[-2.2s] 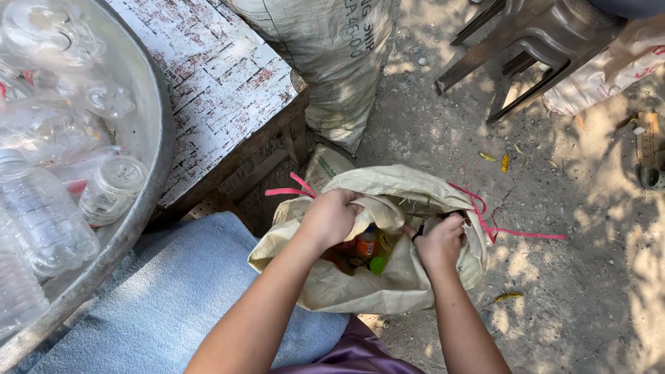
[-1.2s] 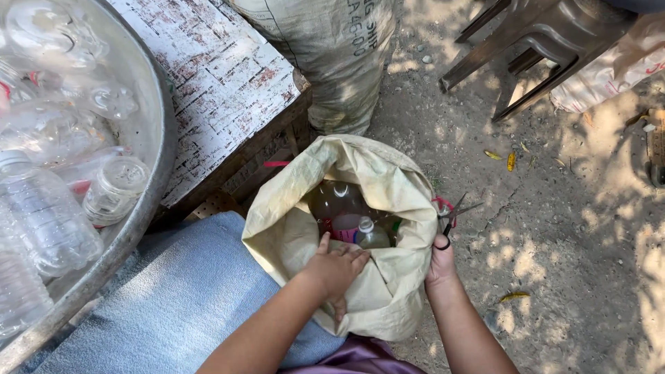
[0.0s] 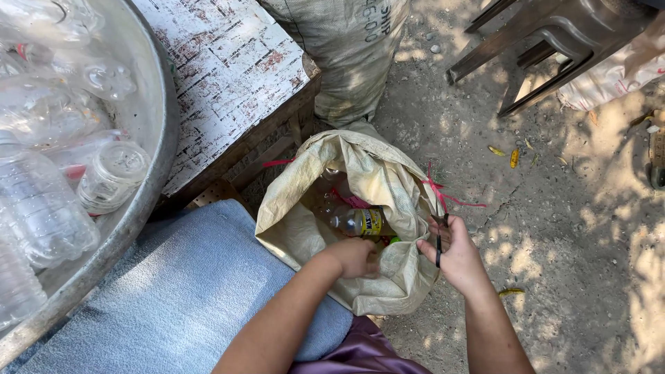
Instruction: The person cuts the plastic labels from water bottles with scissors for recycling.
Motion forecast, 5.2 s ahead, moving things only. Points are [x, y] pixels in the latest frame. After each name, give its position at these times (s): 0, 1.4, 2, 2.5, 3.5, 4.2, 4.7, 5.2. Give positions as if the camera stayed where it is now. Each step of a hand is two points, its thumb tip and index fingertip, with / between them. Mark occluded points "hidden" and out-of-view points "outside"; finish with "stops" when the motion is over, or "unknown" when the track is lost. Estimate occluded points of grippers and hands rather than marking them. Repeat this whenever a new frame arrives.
beige woven sack with red ties: [348, 223] outside stops
black-handled scissors: [439, 235] hidden hidden [391, 197] [243, 123] [3, 79] outside outside
clear bottle with yellow MaxGlow label: [362, 221] [338, 229] [337, 225] [351, 185] [180, 163] outside outside outside
left hand: [380, 268]/[373, 253] [361, 248]/[357, 251] [349, 225]/[335, 242] [365, 203]/[318, 191] [146, 192]/[128, 152] outside outside outside
right hand: [418, 245]/[438, 227] [349, 218]/[360, 205] [345, 235]/[352, 212] [374, 215]/[375, 174] [212, 150]/[216, 151] outside outside outside

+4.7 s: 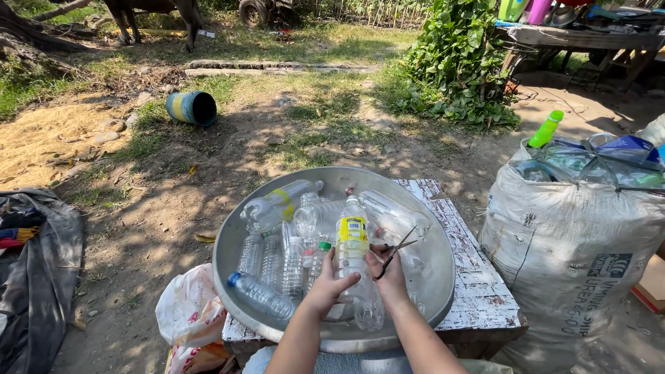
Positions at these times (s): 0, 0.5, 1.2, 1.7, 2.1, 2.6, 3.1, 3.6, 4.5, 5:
black-handled scissors: [393, 252] [389, 262] [371, 272] stops
clear bottle with yellow MaxGlow label: [353, 247] [341, 225] [350, 228] stops
left hand: [356, 276]/[334, 249] [360, 271]/[321, 233] [361, 272]/[326, 230] [358, 275]/[321, 232] [358, 276]/[321, 234] [358, 277]/[321, 234] [356, 278]/[319, 233] [357, 281]/[323, 238] stops
right hand: [369, 256]/[375, 249] [372, 275]/[369, 283] [359, 287]/[367, 299] [362, 294]/[366, 300] [363, 294]/[364, 303] [364, 295]/[362, 304] [364, 294]/[360, 304] [362, 292]/[361, 303] [368, 294]/[361, 304] [370, 293]/[362, 305]

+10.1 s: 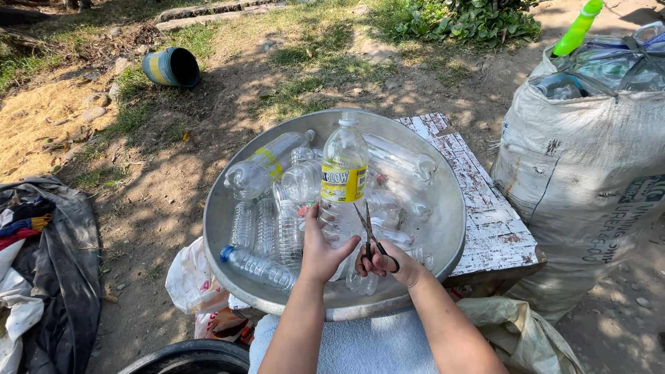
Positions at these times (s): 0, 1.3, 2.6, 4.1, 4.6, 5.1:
black-handled scissors: [370, 237] [374, 234] [371, 238] [378, 231] [413, 218] [417, 220]
clear bottle with yellow MaxGlow label: [343, 186] [348, 184] [344, 187] [346, 187] [381, 198] [369, 205]
left hand: [360, 242]/[319, 204] [346, 239]/[322, 205] [358, 239]/[319, 201] [355, 236]/[315, 205] [367, 253]/[347, 217] [358, 241]/[349, 230]
right hand: [375, 258]/[366, 268] [374, 254]/[367, 261] [368, 260]/[367, 267] [369, 249]/[363, 254] [383, 220]/[392, 213] [374, 231]/[385, 219]

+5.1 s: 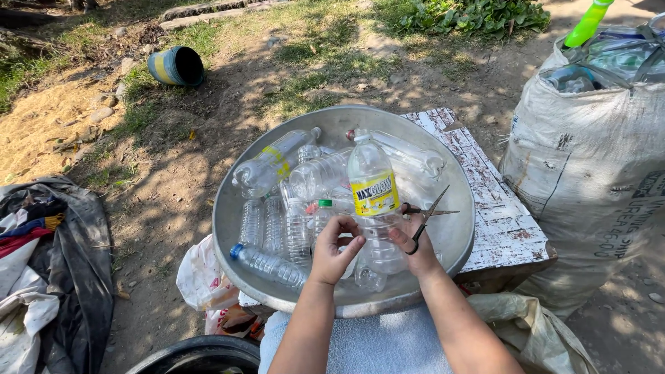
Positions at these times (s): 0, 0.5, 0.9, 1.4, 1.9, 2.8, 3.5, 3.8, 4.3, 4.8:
black-handled scissors: [424, 217] [411, 213] [404, 218] [377, 240] [373, 243] [374, 247] [375, 247] [382, 237] [456, 220] [459, 249]
clear bottle with yellow MaxGlow label: [375, 202] [355, 205] [347, 203] [333, 202] [330, 204] [326, 205] [336, 207] [337, 205] [347, 212] [354, 208]
left hand: [364, 238]/[355, 227] [369, 240]/[340, 201] [369, 237]/[333, 200] [359, 227]/[317, 199] [356, 233]/[317, 202] [354, 235]/[317, 203] [356, 241]/[324, 203] [362, 235]/[319, 202] [334, 234]/[327, 199] [332, 227]/[317, 203]
right hand: [380, 227]/[392, 216] [394, 224]/[394, 215] [374, 236]/[384, 224] [360, 261]/[374, 261] [359, 268]/[373, 267] [364, 271]/[379, 276] [362, 272]/[383, 276] [365, 256]/[374, 260] [446, 217]/[421, 211] [409, 237]/[440, 231]

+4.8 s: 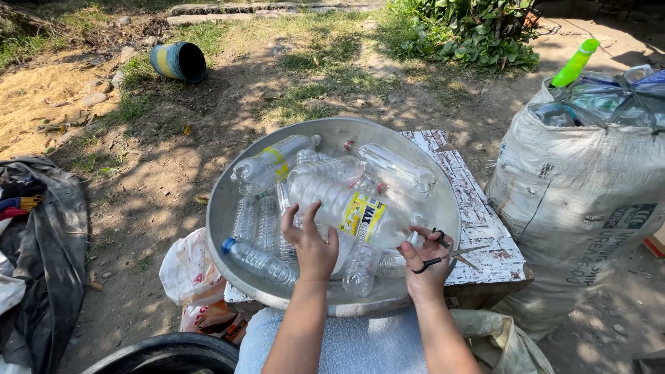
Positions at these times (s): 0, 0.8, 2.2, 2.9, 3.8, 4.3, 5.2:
black-handled scissors: [449, 256] [376, 275] [367, 269] [366, 270] [364, 263] stops
clear bottle with yellow MaxGlow label: [353, 211] [317, 201] [310, 201] [312, 201] [325, 202] stops
left hand: [330, 228]/[319, 203] [340, 229]/[297, 204] [332, 229]/[293, 200] [334, 228]/[296, 202] [338, 232]/[310, 203] [340, 229]/[311, 202] [335, 230]/[315, 204]
right hand: [403, 242]/[432, 239] [355, 286]/[376, 265] [366, 288]/[370, 296] [362, 291]/[370, 296] [359, 284]/[366, 289] [354, 282]/[366, 287] [352, 283]/[371, 288]

